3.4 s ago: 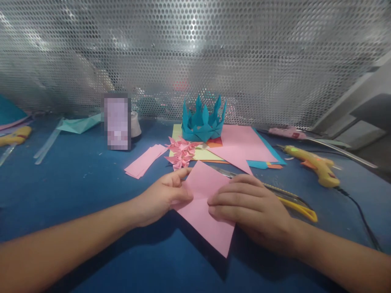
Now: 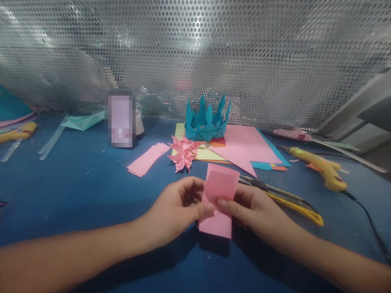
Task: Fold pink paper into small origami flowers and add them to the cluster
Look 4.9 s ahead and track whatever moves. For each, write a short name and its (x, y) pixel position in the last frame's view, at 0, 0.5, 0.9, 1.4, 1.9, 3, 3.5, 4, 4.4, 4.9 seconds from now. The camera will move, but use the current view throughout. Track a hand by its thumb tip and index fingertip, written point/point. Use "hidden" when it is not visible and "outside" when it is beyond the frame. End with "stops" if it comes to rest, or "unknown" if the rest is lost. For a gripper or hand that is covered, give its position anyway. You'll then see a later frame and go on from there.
pink square origami paper: (219, 201) (214, 217) (215, 215) (215, 221) (217, 223) (201, 208) (201, 210) (201, 214) stops
left hand: (217, 207)/(214, 193) (212, 199)/(194, 194) (211, 200)/(210, 198) (213, 202)/(217, 192) (214, 204)/(219, 191) (199, 195)/(206, 189) (200, 195)/(207, 199) (188, 230)/(212, 195) (203, 238)/(212, 197) (203, 241)/(208, 198)
right hand: (213, 200)/(211, 205) (214, 198)/(216, 204) (214, 193)/(224, 205) (217, 189)/(229, 205) (218, 188)/(227, 203) (207, 233)/(196, 224) (209, 234)/(198, 226) (208, 239)/(196, 227) (213, 248)/(201, 242) (220, 195)/(220, 198)

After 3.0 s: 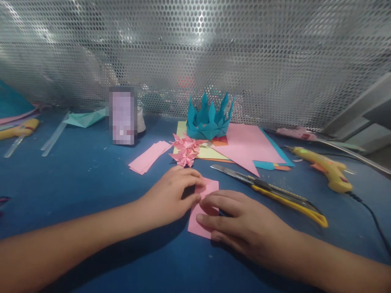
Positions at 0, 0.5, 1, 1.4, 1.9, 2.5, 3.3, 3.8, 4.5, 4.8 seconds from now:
pink square origami paper: (204, 208) (205, 210) (205, 213) (205, 212) (206, 213) (206, 212) (209, 207) (206, 188) (208, 195) (207, 193)
left hand: (202, 194)/(209, 188) (204, 194)/(211, 198) (192, 230)/(216, 195) (207, 239)/(216, 196) (206, 241)/(212, 197) (206, 240)/(214, 195) (206, 217)/(209, 169) (194, 182)/(201, 181) (199, 208)/(202, 208) (199, 207)/(200, 208)
right hand: (211, 233)/(199, 224) (213, 234)/(201, 225) (212, 239)/(199, 226) (217, 249)/(205, 242) (224, 194)/(224, 197) (233, 255)/(228, 269) (232, 186)/(222, 175) (230, 187)/(219, 180) (228, 213)/(223, 217) (222, 218)/(218, 209)

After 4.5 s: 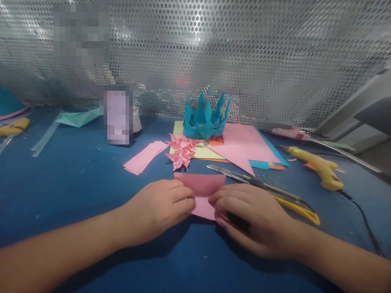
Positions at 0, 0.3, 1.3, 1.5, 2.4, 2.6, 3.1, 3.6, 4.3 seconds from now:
left hand: (192, 209)/(195, 209) (192, 208)/(193, 209) (188, 205)/(192, 210) (192, 206)/(198, 203) (191, 202)/(195, 209) (189, 202)/(192, 210) (188, 200)/(190, 207) (189, 198)/(190, 205) (188, 198)/(187, 206)
right hand: (222, 215)/(217, 218) (216, 220)/(212, 211) (220, 205)/(202, 205) (221, 205)/(206, 207) (215, 202)/(209, 207) (215, 199)/(209, 206) (214, 198)/(209, 204) (216, 197)/(212, 204) (214, 199)/(209, 206)

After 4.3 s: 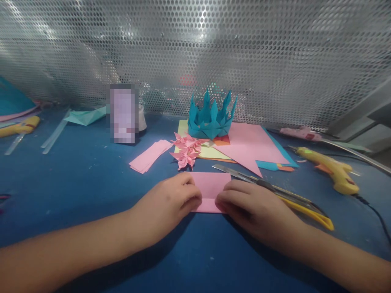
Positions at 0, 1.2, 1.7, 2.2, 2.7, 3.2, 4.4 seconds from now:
pink square origami paper: (208, 193) (208, 194) (207, 192) (209, 194) (209, 194) (211, 198) (210, 201)
left hand: (197, 199)/(196, 208) (199, 208)/(200, 215) (196, 216)/(211, 217) (184, 214)/(195, 226) unknown
right hand: (224, 201)/(219, 208) (230, 201)/(228, 202) (227, 200)/(223, 209) (241, 214)/(251, 230) (238, 205)/(234, 211) (226, 198)/(213, 182) (227, 203)/(214, 199)

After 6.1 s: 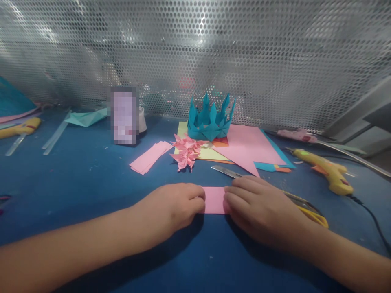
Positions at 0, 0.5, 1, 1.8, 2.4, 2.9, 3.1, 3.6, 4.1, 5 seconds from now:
pink square origami paper: (211, 200) (209, 200) (208, 199) (210, 204) (216, 211) (216, 199) (223, 200) (218, 200) (221, 198) (212, 197)
left hand: (198, 207)/(203, 216) (196, 204)/(196, 211) (189, 201)/(188, 197) (206, 177)/(193, 169) (215, 198)/(216, 183) (226, 216)/(229, 197) (231, 230)/(231, 186) (209, 200)/(223, 185) (206, 210)/(233, 195) (212, 192)/(212, 184)
right hand: (228, 202)/(231, 210) (220, 205)/(211, 197) (220, 204)/(210, 188) (230, 206)/(221, 205) (223, 209)/(214, 212) (220, 205)/(223, 213) (221, 210)/(215, 207) (222, 214)/(210, 213) (221, 204)/(230, 196) (220, 199)/(224, 198)

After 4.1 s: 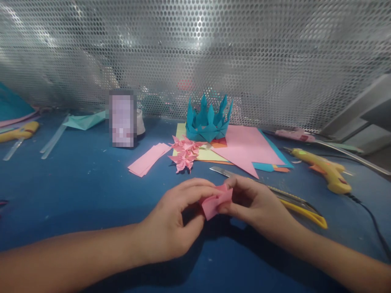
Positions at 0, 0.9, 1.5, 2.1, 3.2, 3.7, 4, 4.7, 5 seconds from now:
pink square origami paper: (216, 201) (207, 200) (206, 193) (207, 194) (205, 199) (207, 200) (209, 201) (211, 195) (211, 191)
left hand: (201, 214)/(227, 198) (208, 195)/(207, 186) (204, 189)/(198, 186) (204, 190)/(198, 185) (202, 193)/(209, 198) (200, 194)/(207, 184) (203, 197)/(204, 181) (207, 194)/(197, 176) (205, 191)/(198, 175)
right hand: (216, 207)/(225, 199) (215, 202)/(220, 201) (216, 197)/(216, 193) (217, 196)/(221, 200) (218, 199)/(216, 200) (220, 195)/(228, 198) (221, 191)/(229, 184) (214, 200)/(222, 212) (215, 212)/(212, 204)

